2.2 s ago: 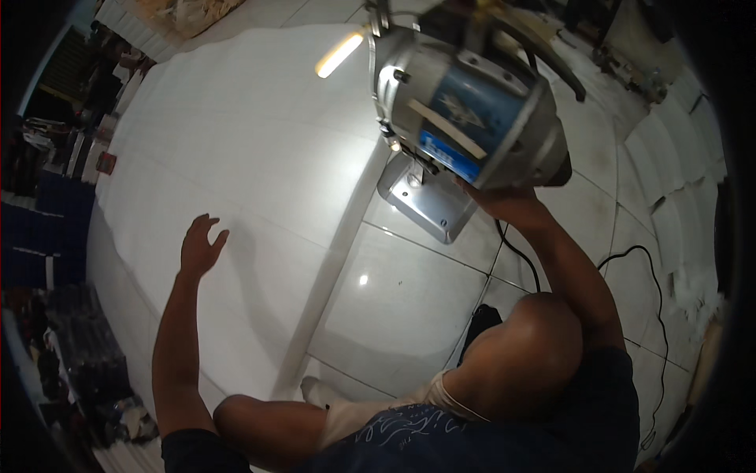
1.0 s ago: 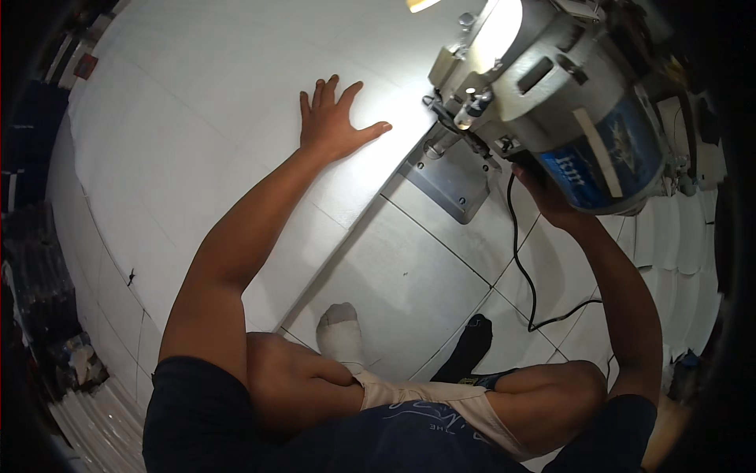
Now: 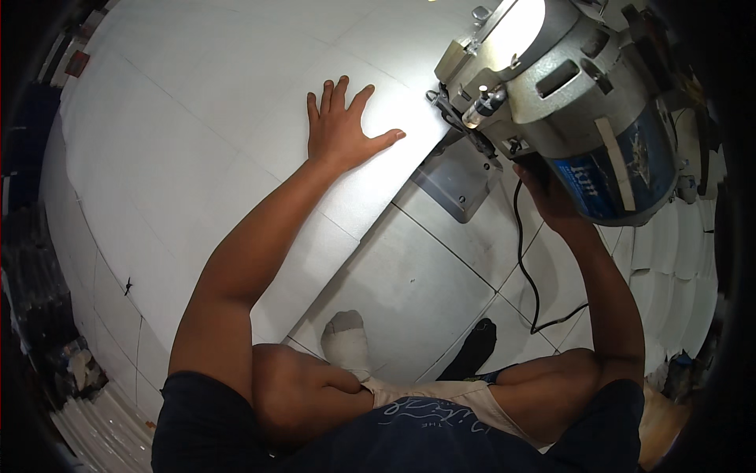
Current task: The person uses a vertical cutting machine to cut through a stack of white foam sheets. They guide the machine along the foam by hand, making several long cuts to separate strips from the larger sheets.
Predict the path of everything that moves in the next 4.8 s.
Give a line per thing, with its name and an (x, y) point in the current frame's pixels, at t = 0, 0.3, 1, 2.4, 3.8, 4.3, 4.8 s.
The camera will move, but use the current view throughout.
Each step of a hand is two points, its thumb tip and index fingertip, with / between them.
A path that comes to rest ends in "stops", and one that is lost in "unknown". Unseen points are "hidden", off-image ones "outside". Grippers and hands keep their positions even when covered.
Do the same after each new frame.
silver and blue vertical cutting machine: (553, 112) (556, 114) (523, 86) (447, 24) outside (449, 29) (560, 134)
left hand: (397, 138)/(367, 88) (401, 140)/(371, 93) (410, 151)/(382, 110) (407, 148)/(381, 112) (408, 152)/(386, 115) (375, 131)/(359, 109) (375, 127)/(358, 107)
right hand: (521, 170)/(525, 157) (517, 167)/(523, 153) (487, 141)/(500, 128) (432, 95)/(458, 70) (383, 59)/(411, 50) (439, 114)/(454, 87) (530, 197)/(538, 172)

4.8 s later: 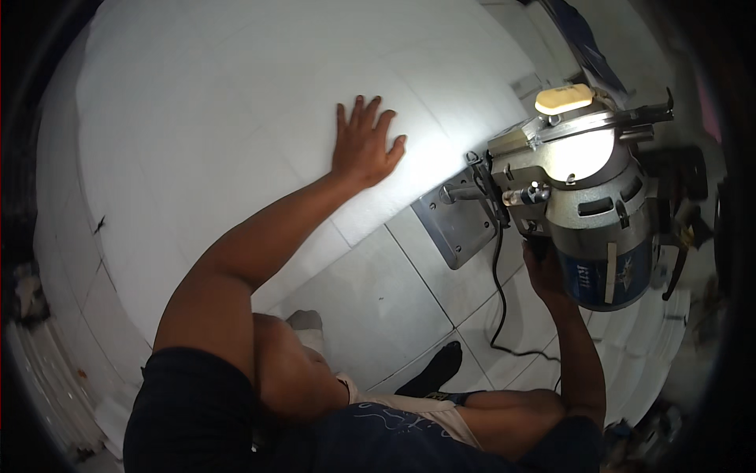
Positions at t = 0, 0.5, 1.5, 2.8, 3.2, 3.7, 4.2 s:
silver and blue vertical cutting machine: (567, 201) (571, 196) (563, 131) (591, 183) (595, 170) (591, 139) (586, 128)
left hand: (401, 138)/(389, 113) (384, 157)/(377, 136) (400, 150)/(392, 127) (432, 162)/(423, 130) (428, 161)/(421, 130) (421, 133)/(414, 111) (482, 66)/(469, 50)
right hand: (522, 249)/(536, 227) (541, 232)/(556, 223) (550, 163)/(555, 165) (568, 210)/(569, 197) (584, 193)/(578, 181) (579, 168)/(580, 158) (571, 159)/(571, 151)

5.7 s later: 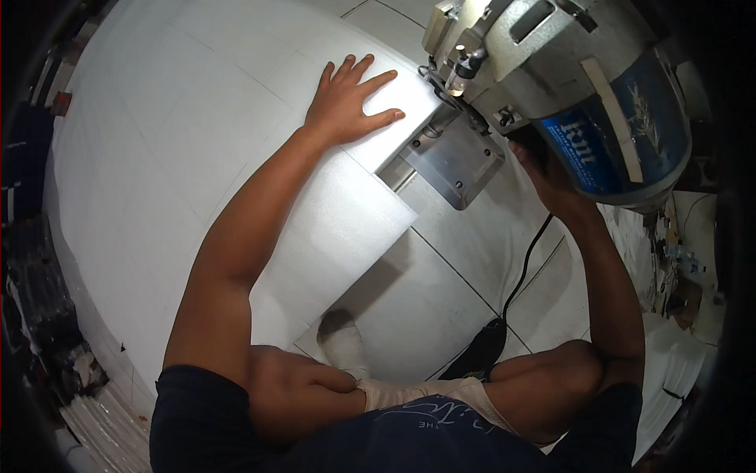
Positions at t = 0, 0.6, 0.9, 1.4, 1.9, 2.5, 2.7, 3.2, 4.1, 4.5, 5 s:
silver and blue vertical cutting machine: (555, 83) (532, 56) (514, 49) (482, 29) (444, 17) outside outside outside (503, 108) (491, 104) (512, 118)
right hand: (514, 150)/(521, 130) (493, 127)/(512, 107) (474, 119)/(497, 94) (451, 104)/(465, 84) (425, 82)/(447, 65) (381, 53)/(411, 45) (371, 49)/(404, 44) (400, 69)/(408, 51) (515, 175)/(516, 144) (496, 178)/(491, 155) (480, 178)/(481, 157)

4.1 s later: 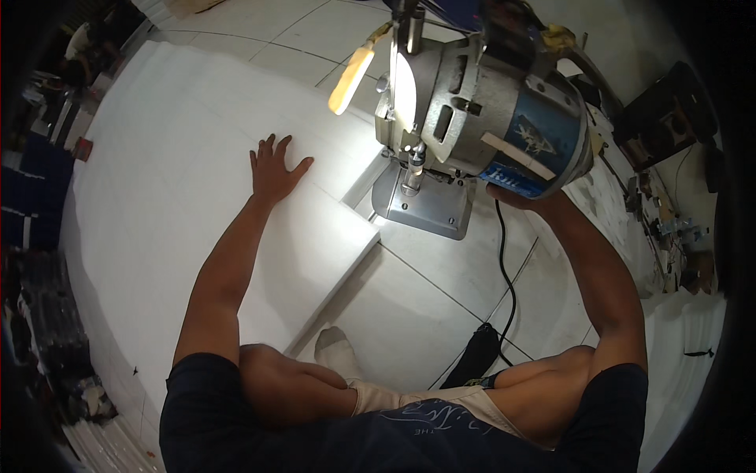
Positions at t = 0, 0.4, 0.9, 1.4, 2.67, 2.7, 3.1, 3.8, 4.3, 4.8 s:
silver and blue vertical cutting machine: (472, 124) (455, 126) (473, 139) (482, 136) (428, 100) (425, 97) (416, 78) (395, 64) (366, 46) (337, 35)
left hand: (309, 162)/(286, 137) (308, 165)/(292, 131) (350, 165)/(333, 126) unknown
right hand: (489, 189)/(488, 158) (466, 197)/(461, 174) (447, 201)/(449, 179) (441, 192)/(459, 176) (393, 161)/(416, 152) (391, 159)/(414, 151) (395, 153)/(411, 135) (369, 136)/(395, 124) (345, 123)/(387, 110) (325, 109)/(364, 84)

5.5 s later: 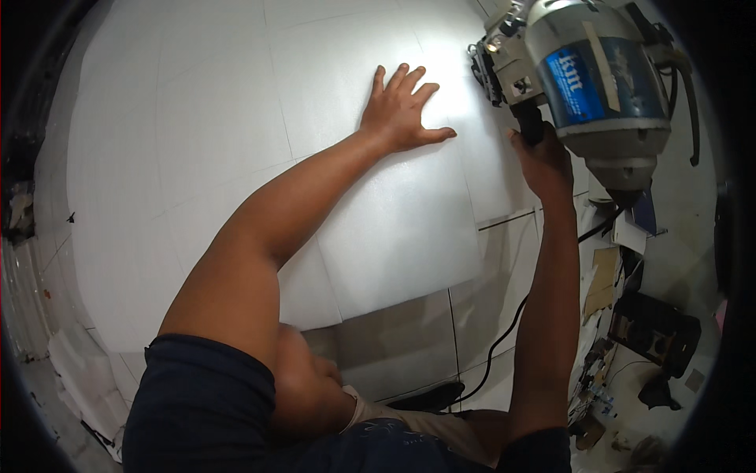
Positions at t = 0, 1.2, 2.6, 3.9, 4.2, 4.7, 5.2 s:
silver and blue vertical cutting machine: (573, 69) (565, 324) (574, 332) (577, 333) (576, 343) (579, 340) (586, 335)
left hand: (450, 138)/(432, 85) (434, 120)/(420, 71) unknown
right hand: (510, 129)/(532, 133) (526, 346)/(538, 338) (499, 355)/(511, 342) (507, 347)/(524, 327) (507, 352)/(531, 331) (504, 349)/(516, 333) (509, 345)/(522, 329)

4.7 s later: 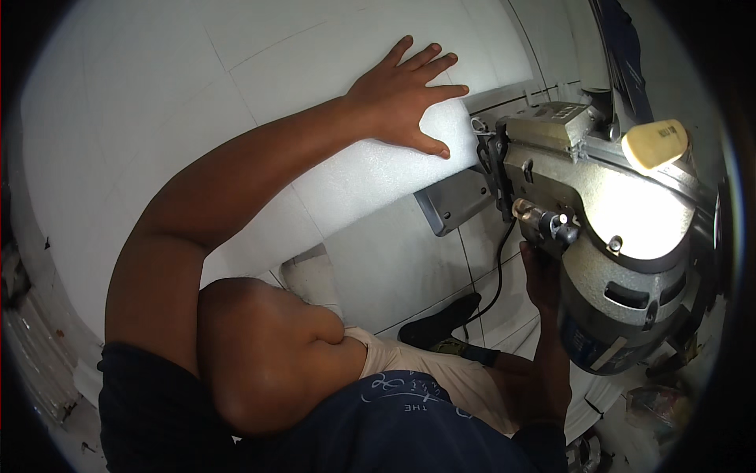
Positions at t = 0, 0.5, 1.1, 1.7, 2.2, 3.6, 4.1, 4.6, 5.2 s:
silver and blue vertical cutting machine: (602, 236) (609, 230) (606, 215) (609, 226) (616, 220) (625, 196) (635, 195) (636, 190) (644, 174)
right hand: (518, 251)/(529, 231) (522, 246)/(534, 225) (515, 236)/(530, 219) (522, 244)/(534, 222) (523, 234)/(542, 218) (528, 226)/(536, 213) (532, 220)/(541, 214) (530, 215)/(536, 211) (535, 203)/(546, 183)

